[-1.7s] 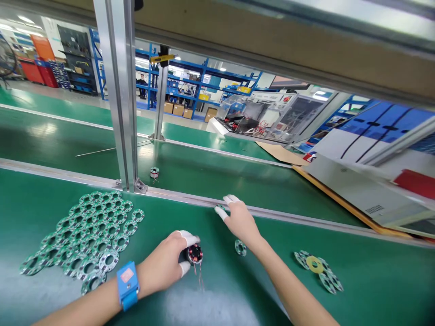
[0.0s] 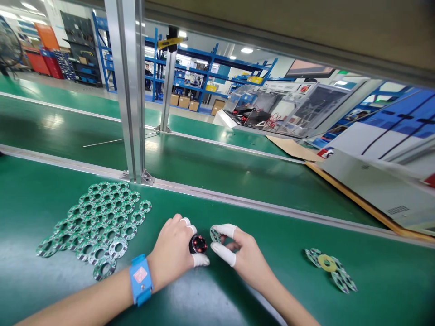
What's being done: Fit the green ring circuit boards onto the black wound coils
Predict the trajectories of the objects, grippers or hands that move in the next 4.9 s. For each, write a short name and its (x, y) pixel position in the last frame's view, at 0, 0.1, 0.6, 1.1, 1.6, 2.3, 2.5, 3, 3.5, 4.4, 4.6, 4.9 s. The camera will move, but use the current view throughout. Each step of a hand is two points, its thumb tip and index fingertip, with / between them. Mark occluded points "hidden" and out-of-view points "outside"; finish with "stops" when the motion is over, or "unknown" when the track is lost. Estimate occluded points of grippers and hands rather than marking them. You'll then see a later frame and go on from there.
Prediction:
green ring circuit board: (217, 235) (214, 235) (201, 244) (204, 242) (202, 243) (201, 247) (201, 246) (199, 245) (198, 243) (206, 242) (204, 245) (202, 246)
left hand: (208, 264)/(194, 244) (210, 267)/(194, 244) (206, 251)/(192, 244) (203, 252)/(192, 245) (207, 252)/(194, 243) (211, 259)/(207, 250) (211, 259)/(206, 251) (211, 259)/(206, 248) (210, 258)/(205, 248) (199, 265)/(199, 264) (190, 243)/(205, 236) (203, 267)/(203, 233)
right hand: (214, 243)/(208, 234) (211, 245)/(207, 235) (199, 252)/(197, 236) (202, 250)/(193, 241) (203, 255)/(198, 231) (210, 240)/(208, 249) (209, 239)/(208, 250) (209, 234)/(209, 246) (208, 239)/(208, 248) (210, 255)/(200, 235) (221, 264)/(215, 264) (227, 293)/(217, 293)

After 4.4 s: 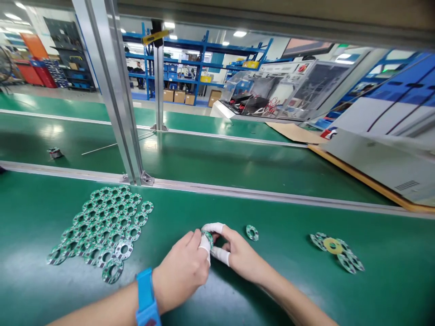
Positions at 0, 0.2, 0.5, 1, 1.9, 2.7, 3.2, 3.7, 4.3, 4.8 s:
black wound coil: (208, 242) (198, 247) (184, 253) (179, 166) (80, 155) stops
green ring circuit board: (208, 238) (199, 244) (186, 252) (179, 162) (78, 151) stops
green ring circuit board: (252, 233) (252, 233) (252, 233) (252, 233) (252, 233) (252, 233) (214, 229) (222, 223) (205, 236) (205, 235)
left hand: (204, 260)/(204, 258) (193, 240)/(207, 232) (208, 261)/(206, 229) (188, 167)/(185, 166) (202, 245)/(211, 235) (201, 229)/(206, 218) (209, 229)/(210, 245) (210, 252)/(199, 234) (208, 246)/(196, 236) (208, 249)/(197, 236)
right hand: (214, 250)/(203, 231) (225, 257)/(219, 258) (233, 284)/(223, 286) outside (208, 269)/(207, 277) (262, 233)/(238, 218) (218, 235)/(213, 219) (220, 229)/(218, 222) (209, 243)/(203, 229) (207, 240)/(205, 231)

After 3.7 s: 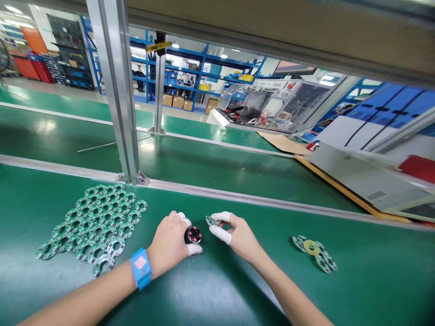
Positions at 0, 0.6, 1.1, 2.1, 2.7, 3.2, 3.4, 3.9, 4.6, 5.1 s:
black wound coil: (193, 235) (190, 236) (191, 235) (193, 236) (202, 236) (205, 237) (204, 237) (203, 236) (211, 238) (209, 239)
green ring circuit board: (212, 222) (196, 233) (196, 232) (199, 234) (203, 232) (207, 234) (206, 235) (207, 234) (213, 236) (211, 236)
left hand: (200, 250)/(190, 232) (199, 244)/(188, 235) (198, 247)/(188, 234) (198, 241)/(189, 237) (194, 244)/(197, 252) (190, 245)/(199, 247) (193, 249)/(195, 223) (198, 245)/(193, 241) (190, 245)/(193, 253) (186, 244)/(200, 239)
right hand: (211, 227)/(209, 221) (199, 241)/(194, 228) (198, 238)/(196, 230) (197, 242)/(195, 240) (203, 243)/(194, 228) (203, 243)/(193, 229) (203, 244)/(194, 227) (200, 242)/(195, 232) (202, 248)/(196, 231) (234, 270)/(220, 265)

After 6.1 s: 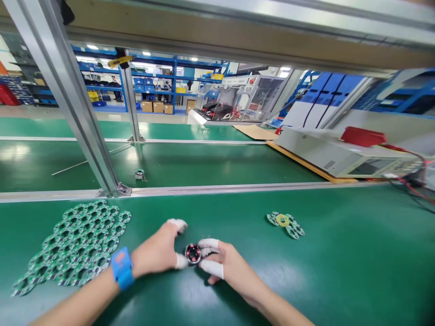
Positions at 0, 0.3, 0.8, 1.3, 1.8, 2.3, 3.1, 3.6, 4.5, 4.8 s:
green ring circuit board: (272, 219) (272, 219) (272, 219) (263, 220) (188, 229) (199, 243) (190, 243) (191, 246) (189, 246) (186, 247)
left hand: (182, 256)/(186, 224) (190, 265)/(195, 246) (187, 261)/(198, 246) (174, 245)/(190, 221) (185, 225)/(183, 241) (197, 268)/(186, 252) (186, 240)/(189, 247) (186, 241)/(189, 248) (197, 267)/(187, 254) (196, 265)/(187, 254)
right hand: (199, 264)/(196, 247) (198, 262)/(188, 250) (209, 275)/(193, 268) (264, 221)/(259, 222) (186, 239)/(186, 222) (201, 251)/(196, 241) (193, 241)/(194, 243) (196, 243)/(195, 250) (197, 252)/(191, 239) (196, 253)/(189, 240)

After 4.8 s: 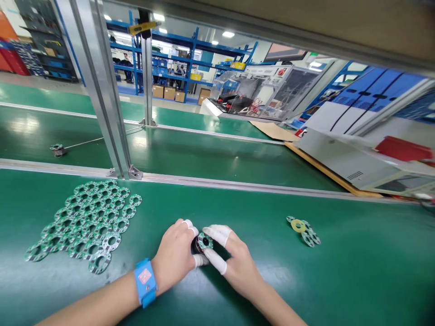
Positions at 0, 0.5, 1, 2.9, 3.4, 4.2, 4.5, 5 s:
black wound coil: (198, 244) (199, 245) (202, 246) (163, 157) (99, 155) stops
green ring circuit board: (205, 242) (207, 242) (213, 243) (164, 155) (98, 151) stops
green ring circuit board with yellow back: (298, 225) (298, 225) (298, 225) (298, 225) (298, 225) (299, 224) (299, 224) (220, 237)
black wound coil: hidden hidden hidden hidden (210, 247) (202, 243) (203, 244) (208, 249)
left hand: (206, 258)/(196, 245) (207, 250)/(197, 245) (204, 248)/(197, 245) (162, 157)/(158, 157) (202, 258)/(215, 220) (204, 257)/(211, 241) (201, 256)/(212, 240) (216, 234)/(214, 249)
right hand: (208, 247)/(202, 232) (208, 247)/(201, 232) (206, 247)/(202, 232) (205, 306)/(193, 300) (221, 259)/(207, 234) (271, 217)/(260, 208) (297, 227)/(287, 216) (219, 253)/(221, 229)

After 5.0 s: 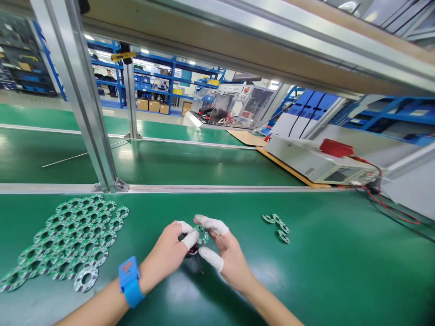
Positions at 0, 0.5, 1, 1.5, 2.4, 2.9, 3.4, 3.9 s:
green ring circuit board with yellow back: (201, 235) (210, 227) (193, 242) (192, 242) (196, 242) (194, 244) (161, 204) (137, 175)
black wound coil: (192, 248) (191, 245) (188, 247) (188, 247) (194, 246) (192, 247) (150, 178) (138, 179)
black wound coil: hidden hidden hidden hidden hidden hidden (176, 289) (196, 244)
left hand: (198, 233)/(197, 248) (204, 254)/(191, 238) (199, 258)/(184, 245) (193, 254)/(185, 246) (182, 256)/(191, 261) (190, 252)/(196, 238) (158, 188)/(158, 181) (196, 257)/(200, 224)
right hand: (200, 249)/(201, 227) (209, 235)/(207, 223) (195, 252)/(192, 240) (196, 250)/(191, 241) (198, 254)/(189, 237) (198, 277)/(193, 275) (177, 299)/(170, 284) (200, 256)/(198, 236)

